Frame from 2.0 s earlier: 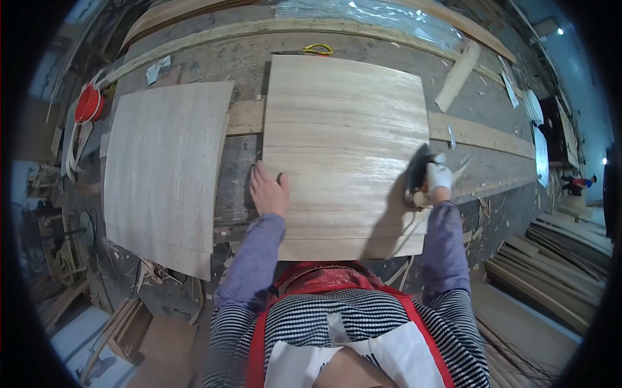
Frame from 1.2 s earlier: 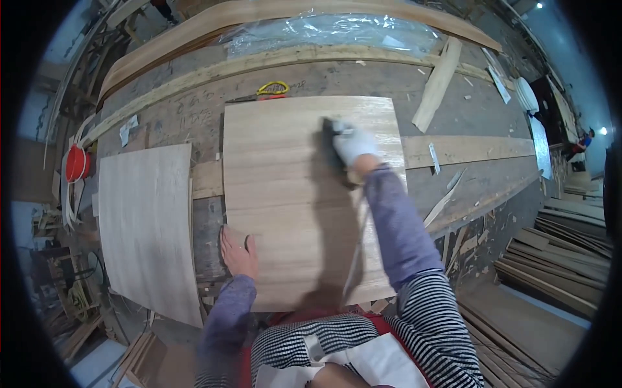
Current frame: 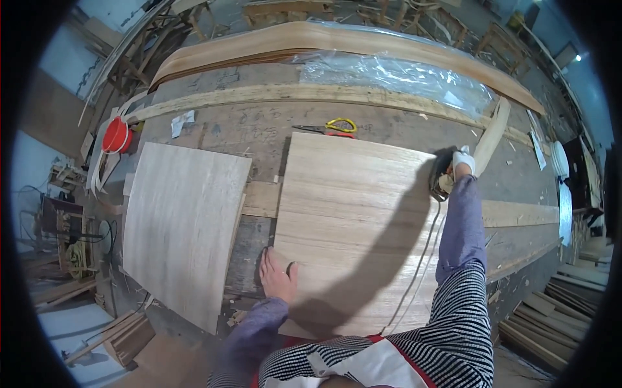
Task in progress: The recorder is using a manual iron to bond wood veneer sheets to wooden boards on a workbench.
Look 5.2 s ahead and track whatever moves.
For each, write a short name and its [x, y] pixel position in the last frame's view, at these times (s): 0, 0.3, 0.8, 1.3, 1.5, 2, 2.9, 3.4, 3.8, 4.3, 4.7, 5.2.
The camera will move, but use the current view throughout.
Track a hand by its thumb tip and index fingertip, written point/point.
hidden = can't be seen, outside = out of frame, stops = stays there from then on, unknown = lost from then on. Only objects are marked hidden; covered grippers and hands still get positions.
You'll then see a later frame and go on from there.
black hand iron: [445, 174] [377, 152] [315, 216] [386, 252] [306, 304] [405, 326] [505, 245] stops
small flat metal blade: [466, 219] [466, 219] [466, 219] [466, 219] [466, 219] [466, 219] [466, 219] [466, 219] [466, 220] [427, 254] [266, 235] [472, 259]
left hand: [294, 265]/[269, 249] [290, 267]/[266, 252] [288, 267]/[263, 254] [283, 261]/[268, 249] [268, 258]/[265, 248] [279, 259]/[261, 247] [330, 278]/[321, 257] [332, 278]/[320, 258] [337, 278]/[323, 257] [329, 291]/[318, 268] [303, 308]/[299, 288] [297, 303]/[292, 286]
right hand: [454, 153]/[452, 158] [379, 130]/[380, 136] [307, 203]/[310, 205] [384, 235]/[385, 235] [313, 288]/[320, 282] [407, 313]/[411, 307] [483, 245]/[490, 244] [467, 249]/[472, 247] [458, 224]/[463, 224] [427, 259]/[431, 257] [274, 244]/[277, 242] [456, 261]/[459, 261]

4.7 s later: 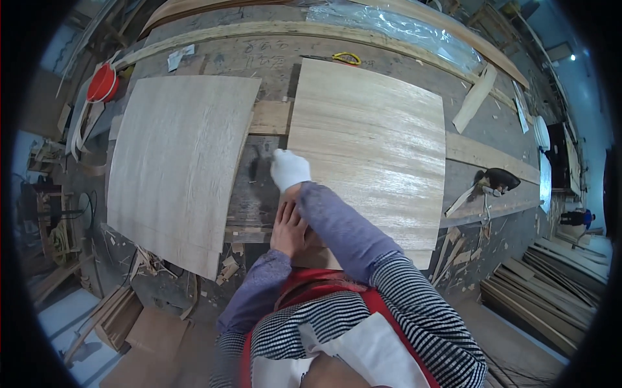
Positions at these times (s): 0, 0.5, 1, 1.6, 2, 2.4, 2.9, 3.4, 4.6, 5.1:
black hand iron: [499, 180] [499, 180] [499, 180] [499, 180] [499, 180] [499, 180] [499, 180] [499, 180] [486, 181] [443, 154]
pale veneered wooden board: [367, 160] [367, 160] [359, 160] [352, 155] [321, 157] [208, 200] [179, 182] [174, 171] stops
small flat metal blade: [278, 147] [472, 187] [434, 209] [434, 206] [437, 197] [321, 142] [218, 146] [449, 181] [466, 156] [466, 156]
left hand: [314, 231]/[310, 208] [308, 226]/[304, 204] [287, 211]/[266, 203] [275, 195]/[265, 205] [219, 212]/[224, 219] [199, 308]/[205, 304] [212, 294]/[217, 286] [210, 253]/[217, 260] [316, 194]/[298, 180] unknown
right hand: [283, 161]/[285, 160] [455, 190]/[457, 191] [431, 215]/[431, 215] [439, 209]/[440, 208] [431, 199]/[433, 200] [322, 155]/[325, 155] [236, 155]/[238, 148] [445, 187]/[442, 189] [478, 177]/[479, 179] [442, 147]/[444, 146]

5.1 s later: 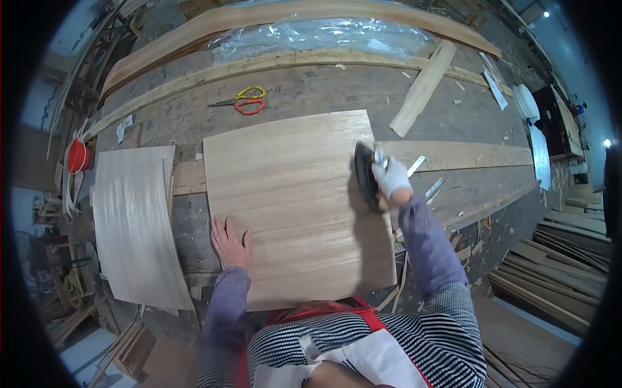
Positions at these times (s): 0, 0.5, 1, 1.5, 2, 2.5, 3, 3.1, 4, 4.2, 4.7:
black hand iron: [370, 177] [386, 193] [316, 298] [284, 306] [320, 312] [377, 288] [376, 287] [348, 295] [365, 271] [253, 276] [306, 274]
pale veneered wooden board: [296, 209] [296, 209] [296, 209] [296, 209] [296, 209] [315, 210] [311, 205] [309, 207] [286, 226] [271, 226] [284, 221]
right hand: [374, 165]/[381, 161] [390, 180]/[397, 174] [321, 298]/[329, 294] [279, 307]/[288, 300] [317, 318]/[325, 310] [374, 296]/[381, 290] [380, 285]/[385, 279] [352, 293]/[357, 288] [377, 256]/[379, 258] [264, 262]/[268, 257] [312, 263]/[321, 254]

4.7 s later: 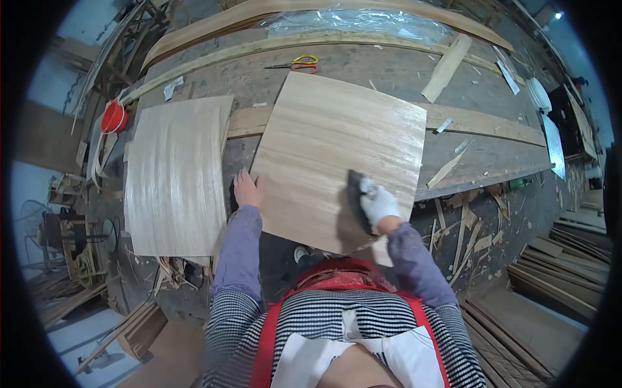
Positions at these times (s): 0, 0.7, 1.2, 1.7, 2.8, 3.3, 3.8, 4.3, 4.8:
black hand iron: [363, 202] [370, 178] [347, 111] [390, 99] [284, 156] [280, 232] [428, 194] [314, 129] [364, 108]
pale veneered wooden board: [340, 160] [359, 159] stops
left hand: [262, 178]/[248, 171] [291, 183]/[278, 175] [290, 188]/[272, 178] [299, 186]/[277, 175] [286, 184]/[269, 175] [227, 252]/[219, 239] [299, 168]/[281, 159] [301, 171]/[282, 162] [290, 177]/[271, 166]
right hand: [365, 197]/[372, 193] [363, 168]/[368, 172] [346, 98]/[347, 102] [392, 85]/[392, 89] [277, 153]/[281, 150] [275, 235]/[278, 232] [432, 187]/[430, 192] [314, 118]/[315, 119] [358, 99]/[357, 99]

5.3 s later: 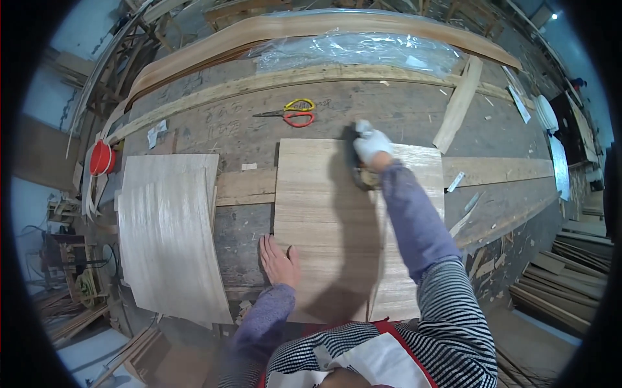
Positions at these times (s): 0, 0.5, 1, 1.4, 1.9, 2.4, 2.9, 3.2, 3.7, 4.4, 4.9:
black hand iron: [362, 156] [318, 147] [372, 136] [242, 159] [413, 133] [440, 253] [323, 320] [406, 295] [330, 314] [363, 209] [361, 170]
left hand: [291, 249]/[270, 237] [273, 250]/[251, 243] [280, 248]/[257, 240] [282, 248]/[260, 239] [279, 246]/[259, 238] [282, 241]/[257, 234] [285, 235]/[255, 229] unknown
right hand: [361, 141]/[364, 142] [317, 139]/[318, 142] [368, 123]/[370, 125] [244, 158]/[247, 156] [416, 117]/[414, 121] [449, 244]/[448, 243] [327, 327]/[330, 324] [411, 298]/[412, 297] [333, 315]/[336, 312] [369, 196]/[368, 192] [362, 159]/[360, 158]

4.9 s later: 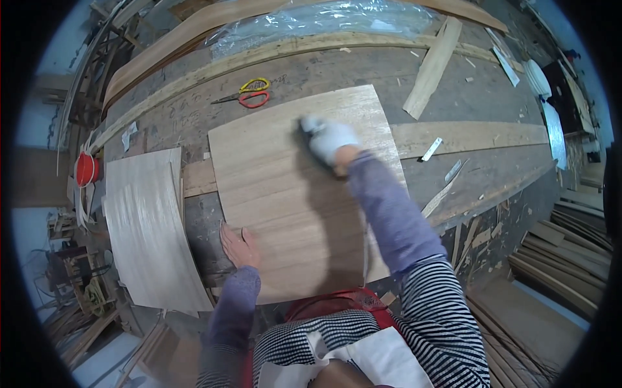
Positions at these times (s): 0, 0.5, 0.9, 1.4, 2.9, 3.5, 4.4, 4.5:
black hand iron: [322, 145] [295, 129] [243, 141] [346, 107] [369, 220] [310, 288] [391, 126] [380, 99]
right hand: [320, 133]/[320, 133] [289, 114]/[289, 112] [244, 133]/[247, 130] [346, 91]/[349, 90] [373, 216]/[376, 211] [315, 293]/[321, 289] [401, 112]/[405, 115] [384, 84]/[387, 89]

